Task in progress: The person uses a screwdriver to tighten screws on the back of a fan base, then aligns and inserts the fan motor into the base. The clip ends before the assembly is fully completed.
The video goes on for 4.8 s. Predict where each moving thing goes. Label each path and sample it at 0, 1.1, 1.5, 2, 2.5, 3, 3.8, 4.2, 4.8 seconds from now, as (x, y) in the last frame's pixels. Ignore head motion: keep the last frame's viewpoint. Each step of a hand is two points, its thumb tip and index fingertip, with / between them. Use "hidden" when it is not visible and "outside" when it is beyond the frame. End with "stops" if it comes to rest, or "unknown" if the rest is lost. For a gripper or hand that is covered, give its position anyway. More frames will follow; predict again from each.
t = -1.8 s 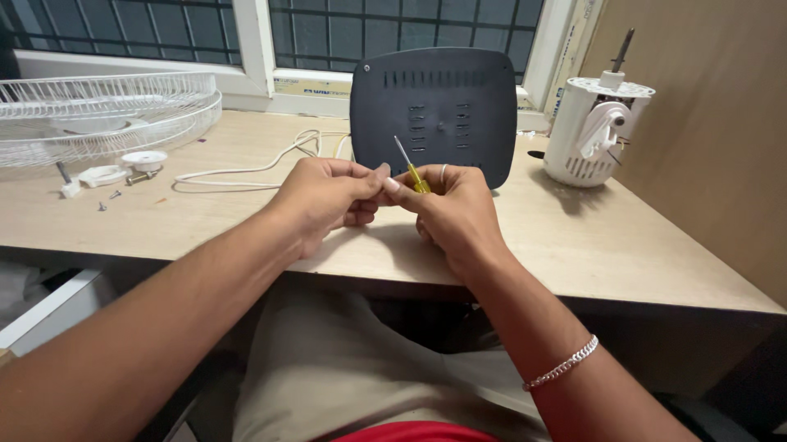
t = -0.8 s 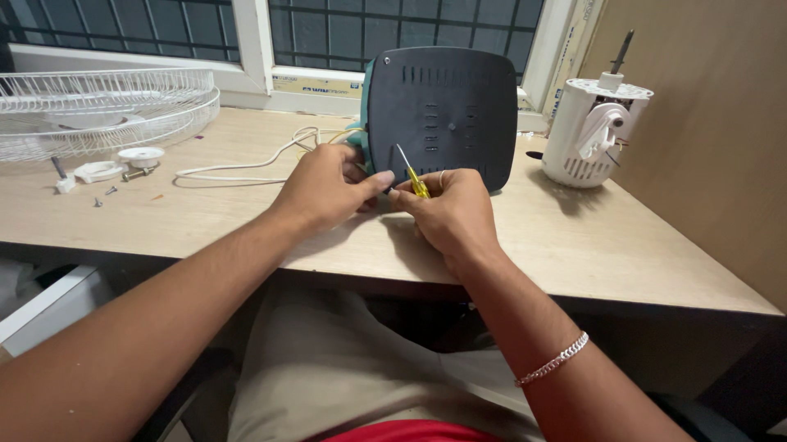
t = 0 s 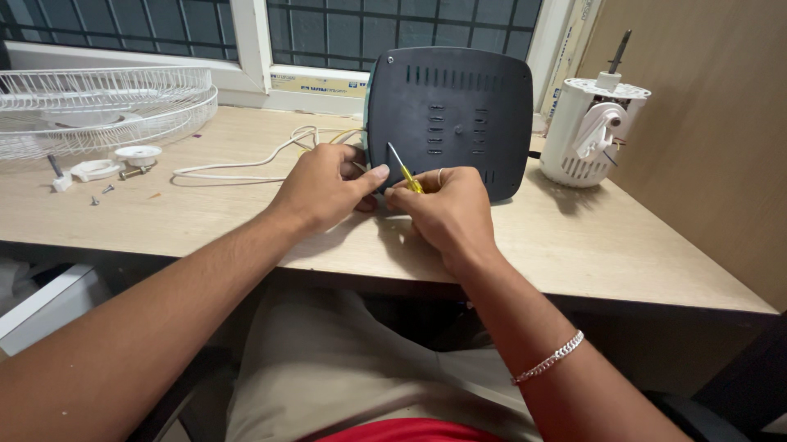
yellow-handled screwdriver: (411, 179) (411, 180) (419, 187) (426, 205) (427, 206) (426, 205) (427, 209) (425, 207) (436, 210)
left hand: (384, 171)/(375, 177) (384, 173)/(378, 180) (382, 171)/(371, 168) (381, 201)/(361, 156) (383, 205)/(366, 164) (385, 202)/(366, 167) stops
right hand: (388, 192)/(395, 197) (390, 193)/(399, 196) (402, 197)/(411, 195) (424, 202)/(429, 203) (428, 197)/(432, 205) (427, 197)/(432, 208) (413, 208)/(428, 200) (415, 195)/(431, 199) (411, 199)/(426, 201)

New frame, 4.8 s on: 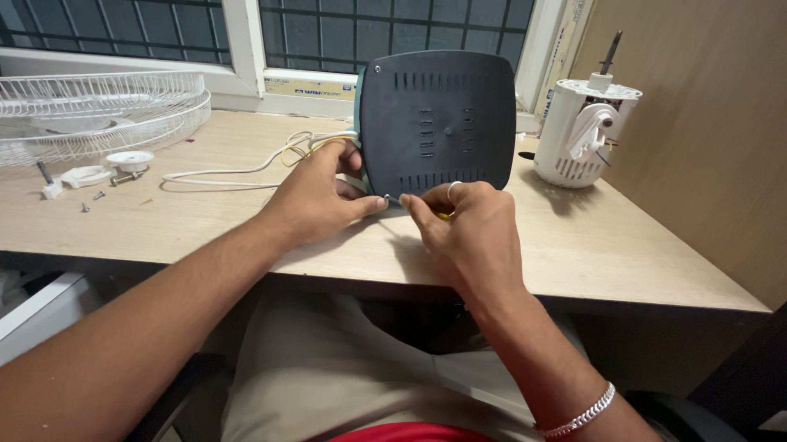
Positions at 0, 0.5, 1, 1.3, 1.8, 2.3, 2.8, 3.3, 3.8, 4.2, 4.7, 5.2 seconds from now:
yellow-handled screwdriver: (430, 211) (427, 213) (421, 213) (417, 209) (417, 210) (418, 210) (420, 212) (419, 216) (415, 214) (413, 210) stops
right hand: (406, 200)/(420, 202) (400, 203)/(412, 196) (399, 215)/(414, 202) (407, 201)/(418, 205) (406, 200)/(419, 206) (404, 202)/(414, 199) (401, 205)/(412, 199) (399, 214)/(411, 203) (390, 226)/(414, 197) (401, 206)/(411, 210) (399, 212)/(404, 199) (386, 198)/(406, 201)

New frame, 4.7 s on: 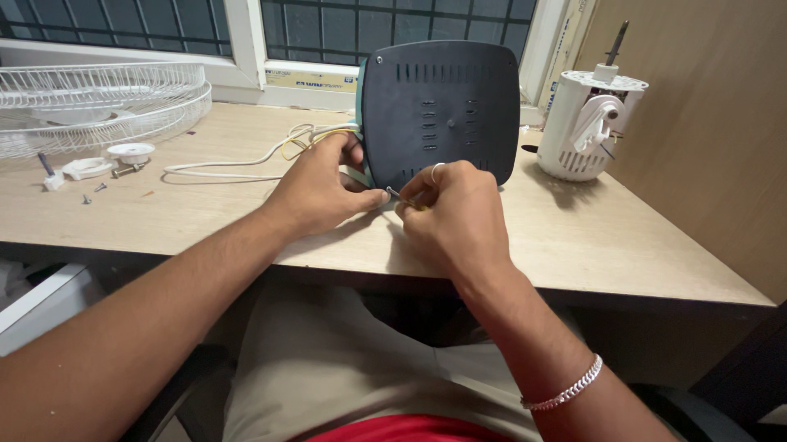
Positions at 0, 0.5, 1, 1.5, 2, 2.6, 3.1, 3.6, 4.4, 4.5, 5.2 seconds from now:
yellow-handled screwdriver: (411, 203) (412, 201) (416, 202) (410, 207) (427, 203) (427, 204) (414, 202) (418, 206) stops
left hand: (384, 200)/(357, 166) (393, 193)/(363, 168) (397, 203)/(401, 184) (387, 197)/(386, 188) (382, 203)/(387, 181) (386, 202)/(388, 182) (389, 210)/(389, 185) (389, 213)/(393, 188) (393, 214)/(394, 191) (394, 214)/(388, 193) (387, 211)/(336, 188)
right hand: (401, 205)/(406, 192) (387, 191)/(408, 193) (387, 200)/(412, 185) (398, 220)/(404, 182) (412, 195)/(413, 189) (411, 193)/(412, 192) (414, 186)/(425, 190) (405, 194)/(418, 198) (412, 189)/(431, 198) (388, 211)/(430, 189) (407, 200)/(421, 204)

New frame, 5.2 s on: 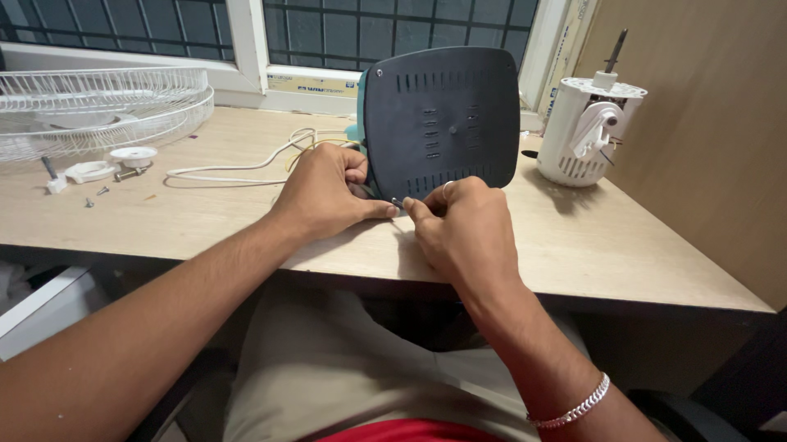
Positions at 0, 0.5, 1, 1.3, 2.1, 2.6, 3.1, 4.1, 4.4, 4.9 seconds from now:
yellow-handled screwdriver: (423, 211) (419, 214) (424, 214) (427, 213) (419, 213) (420, 212) (414, 216) (415, 213) (404, 206) (403, 204)
small silver screw: (393, 200) (394, 202) (398, 201) (397, 199) (393, 203) (392, 207) (381, 201) (382, 196) stops
left hand: (388, 215)/(339, 193) (390, 215)/(351, 190) (390, 212)/(350, 189) (391, 170)/(368, 168) (389, 179)/(371, 191) (388, 186)/(370, 189) (381, 173)/(369, 176) (384, 164)/(368, 183) stops
right hand: (409, 205)/(422, 209) (407, 207)/(422, 207) (409, 211)/(423, 228) (411, 225)/(427, 205) (408, 209)/(418, 202) (408, 206)/(417, 213) (392, 220)/(411, 207) (398, 213)/(406, 206) (398, 203)/(409, 199) (395, 202)/(401, 213)

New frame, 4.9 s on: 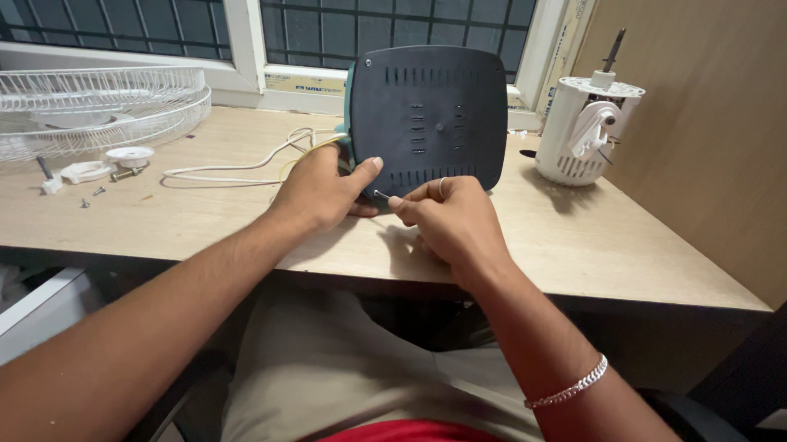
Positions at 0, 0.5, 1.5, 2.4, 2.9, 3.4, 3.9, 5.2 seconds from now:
yellow-handled screwdriver: (401, 203) (460, 170) (486, 176) (463, 181) (439, 191) (435, 193) stops
black and teal fan base: (429, 124) (408, 120) (383, 115) stops
small silver screw: (376, 193) (345, 182) hidden hidden hidden hidden hidden hidden
left hand: (377, 161)/(366, 177) (349, 144)/(333, 157) (311, 168)/(295, 152) (333, 163)/(290, 151) stops
right hand: (393, 200)/(399, 212) (446, 160)/(444, 196) (464, 181)/(462, 174) (438, 189)/(437, 187) (416, 203)/(419, 204) (415, 207)/(417, 208) stops

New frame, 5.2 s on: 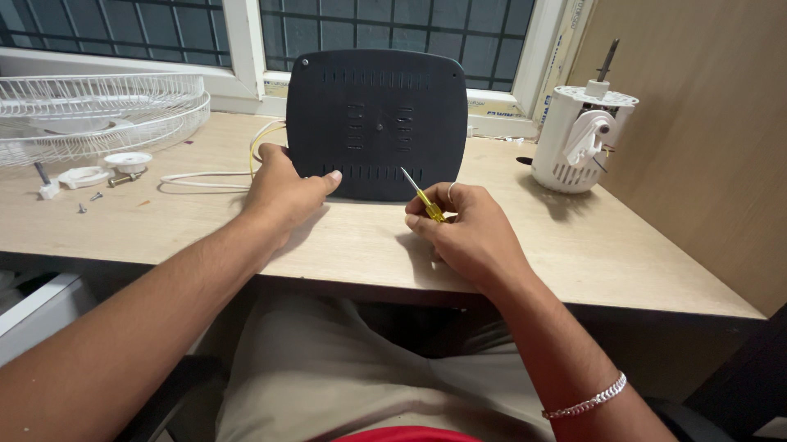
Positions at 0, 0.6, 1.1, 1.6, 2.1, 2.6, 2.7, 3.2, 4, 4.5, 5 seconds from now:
yellow-handled screwdriver: (428, 204) (428, 203) (427, 203) (429, 204) (427, 201) (418, 197) (390, 194) (257, 189) (407, 184) (459, 183) (427, 194)
small silver screw: (81, 209) (81, 209) (81, 209) (81, 209) (81, 209) (81, 209) (81, 209) (81, 209) (81, 209) (81, 209) (400, 218)
small silver screw: (96, 196) (96, 196) (96, 196) (96, 196) (96, 196) (96, 196) (96, 196) hidden hidden (378, 218) (380, 217)
left hand: (333, 175)/(283, 159) (333, 174)/(283, 158) (332, 174)/(281, 157) (335, 174)/(287, 158) (336, 172)/(292, 157) (337, 177)/(302, 166) (277, 173)/(268, 161) (119, 198)/(84, 206) (329, 223)/(325, 213) (392, 183)/(388, 198) (385, 175)/(380, 190)
right hand: (409, 217)/(412, 217) (409, 216)/(412, 218) (408, 216)/(411, 218) (410, 218)/(413, 218) (410, 215)/(412, 218) (392, 203)/(411, 210) (354, 210)/(371, 211) (239, 202)/(250, 218) (375, 197)/(376, 211) (425, 189)/(421, 200) (413, 220)/(411, 213)

